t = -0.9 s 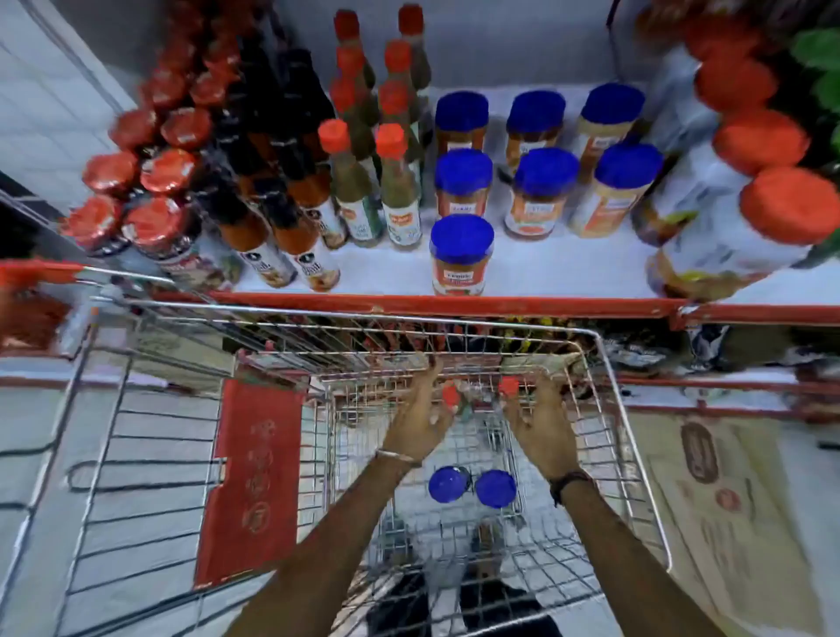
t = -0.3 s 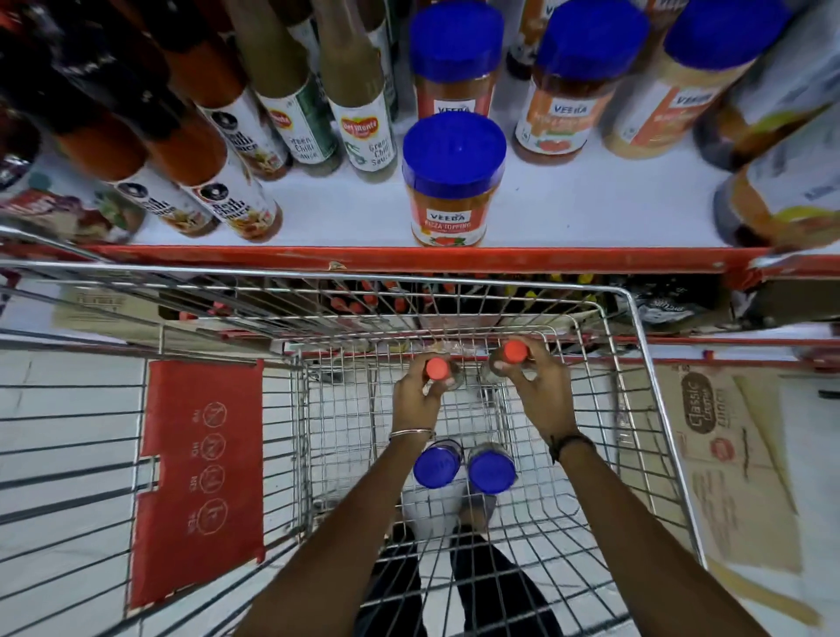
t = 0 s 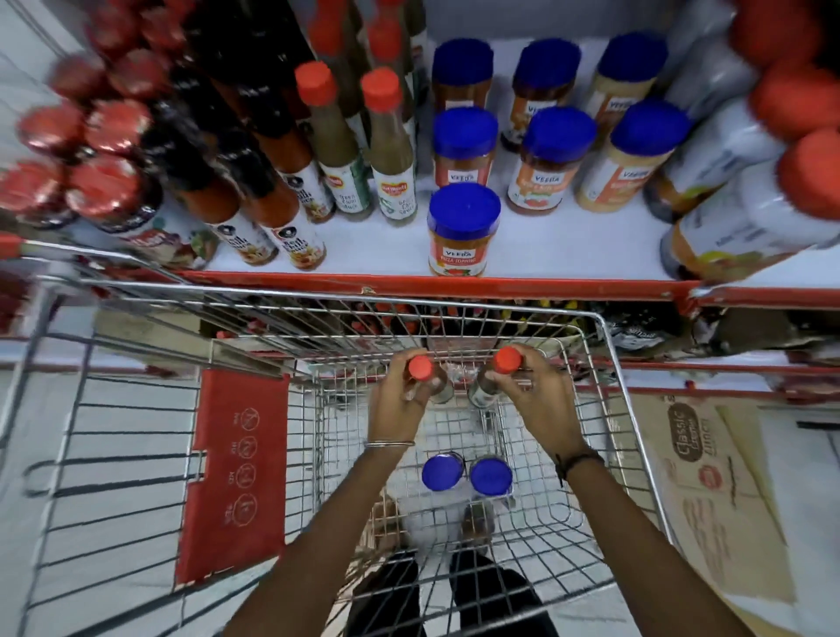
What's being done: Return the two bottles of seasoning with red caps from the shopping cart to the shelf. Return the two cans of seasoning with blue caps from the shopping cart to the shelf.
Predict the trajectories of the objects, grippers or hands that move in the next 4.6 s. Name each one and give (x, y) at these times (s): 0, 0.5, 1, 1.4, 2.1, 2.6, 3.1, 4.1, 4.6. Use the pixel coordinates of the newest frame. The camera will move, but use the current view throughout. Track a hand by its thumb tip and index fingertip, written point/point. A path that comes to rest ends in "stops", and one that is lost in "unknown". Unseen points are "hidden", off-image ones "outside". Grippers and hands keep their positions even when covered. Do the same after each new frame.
red-capped green sauce bottle: (430, 377) (328, 311) (318, 209) (327, 214) (325, 205) stops
red-capped green sauce bottle: (493, 377) (424, 295) (373, 202) (383, 209) stops
blue-lidded seasoning jar: (444, 472) (444, 472) (444, 472) (444, 472) (444, 472) (451, 468) (455, 446) (577, 226) (579, 229)
blue-lidded seasoning jar: (491, 475) (491, 475) (491, 475) (491, 475) (491, 475) (482, 475) (516, 456) (656, 225) (658, 230)
left hand: (438, 379)/(427, 354) (325, 287)/(306, 225) (296, 192)/(304, 136) (310, 187)/(309, 127) (430, 401)/(436, 367) (450, 493)/(443, 447) (454, 473)/(448, 418) (582, 238)/(579, 190) (577, 233)/(593, 173)
right hand: (485, 377)/(501, 349) (406, 276)/(422, 208) (357, 177)/(359, 138) (366, 183)/(368, 139) (462, 399)/(466, 368) (496, 495)/(478, 453) (518, 483)/(509, 432) (665, 236)/(652, 188) (672, 239)/(661, 169)

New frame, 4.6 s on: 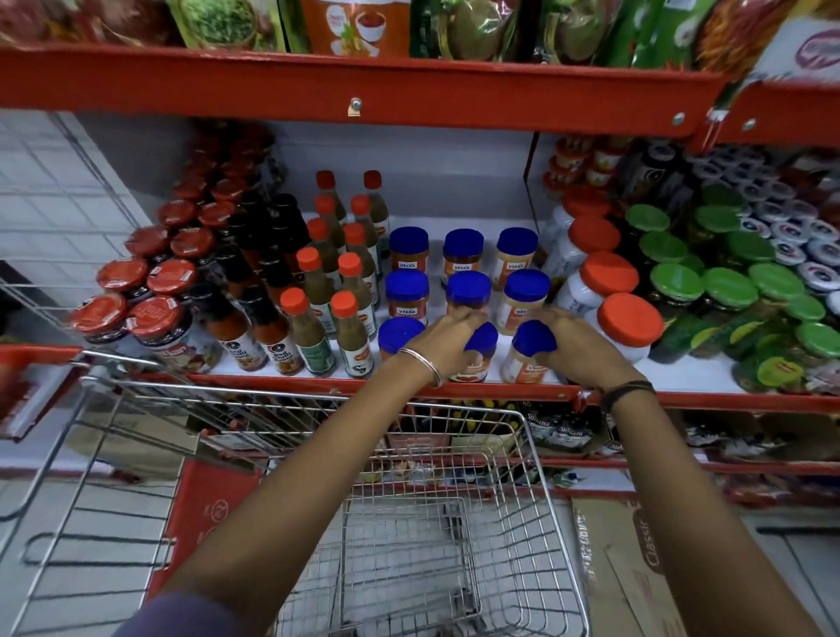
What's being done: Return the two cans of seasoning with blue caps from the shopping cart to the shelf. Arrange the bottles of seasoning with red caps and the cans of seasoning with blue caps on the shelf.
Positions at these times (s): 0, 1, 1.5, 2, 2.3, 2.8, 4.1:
left hand: (475, 353)/(484, 315) (303, 315)/(302, 295) (296, 316)/(307, 294) (295, 315)/(302, 298) (303, 298)/(296, 272) (470, 414)/(445, 358) (529, 413)/(507, 351)
right hand: (536, 358)/(526, 314) (341, 318)/(342, 297) (340, 319)/(338, 298) (335, 318)/(336, 300) (350, 306)/(360, 280) (487, 370)/(492, 351) (580, 370)/(553, 359)

